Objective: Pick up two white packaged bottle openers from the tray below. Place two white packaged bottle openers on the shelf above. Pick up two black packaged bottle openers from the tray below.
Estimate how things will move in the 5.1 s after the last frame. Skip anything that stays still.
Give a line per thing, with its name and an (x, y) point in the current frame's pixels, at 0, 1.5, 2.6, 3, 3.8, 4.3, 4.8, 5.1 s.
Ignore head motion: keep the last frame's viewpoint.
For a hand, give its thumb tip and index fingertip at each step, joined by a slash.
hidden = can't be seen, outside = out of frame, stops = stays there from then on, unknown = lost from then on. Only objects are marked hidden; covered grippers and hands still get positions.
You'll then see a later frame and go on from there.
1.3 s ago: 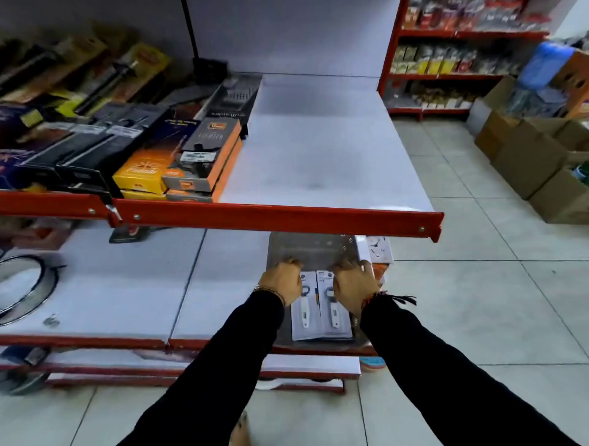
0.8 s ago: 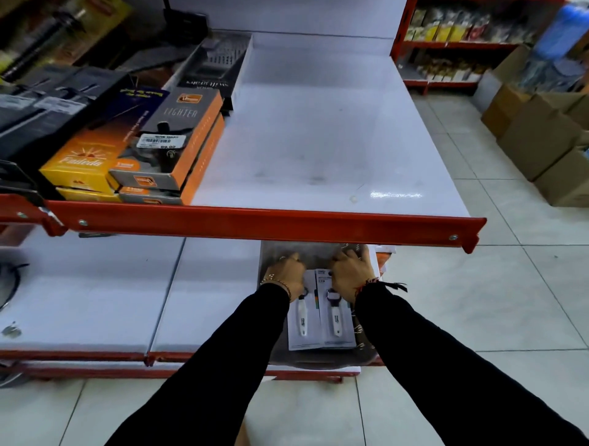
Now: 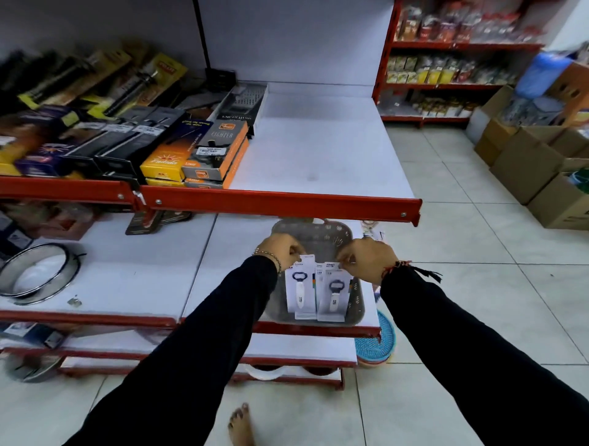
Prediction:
white packaged bottle opener: (300, 287) (261, 152) (260, 164) stops
white packaged bottle opener: (334, 292) (309, 158) (307, 174) stops
black packaged bottle opener: hidden (329, 292) (329, 292) (329, 292) (329, 293) (331, 287) (337, 286) (361, 294)
left hand: (294, 256)/(300, 255) (252, 99)/(269, 104) (300, 161)/(303, 162) (310, 251)/(309, 250) (302, 268)/(301, 259) (304, 254)/(309, 255) (291, 247)/(299, 247) (294, 235)/(300, 233)
right hand: (345, 261)/(338, 262) (317, 114)/(309, 122) (331, 158)/(337, 171) (347, 254)/(353, 263) (332, 264)/(332, 266) (340, 257)/(335, 257) (353, 248)/(346, 245) (375, 240)/(361, 236)

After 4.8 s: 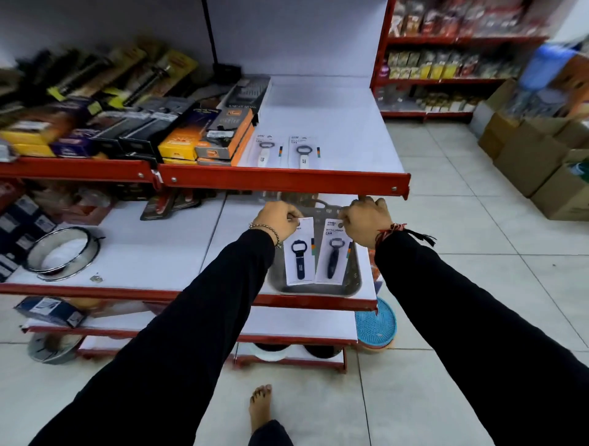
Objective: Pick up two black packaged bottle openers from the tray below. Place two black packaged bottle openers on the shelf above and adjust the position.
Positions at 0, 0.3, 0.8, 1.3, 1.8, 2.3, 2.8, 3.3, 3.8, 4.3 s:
black packaged bottle opener: (299, 252) (298, 249) (325, 176) (338, 125) (339, 151) (335, 154) (335, 154) (335, 154) (340, 150) (343, 150)
black packaged bottle opener: (334, 253) (353, 250) (388, 163) (375, 119) (372, 146) (370, 150) (370, 150) (370, 150) (370, 150) (376, 147)
left hand: (292, 220)/(300, 221) (294, 205)/(300, 203) (324, 113)/(330, 111) (335, 91)/(330, 93) (336, 128)/(340, 128) (322, 117)/(323, 118) (264, 159)/(272, 147) (268, 159)/(275, 146) (297, 143)/(291, 127) (352, 166)/(342, 152)
right hand: (349, 220)/(343, 219) (366, 207)/(355, 206) (405, 103)/(394, 106) (381, 80)/(379, 83) (372, 126)/(363, 128) (362, 120)/(353, 120) (317, 156)/(308, 147) (306, 162)/(300, 150) (335, 139)/(331, 128) (376, 160)/(369, 145)

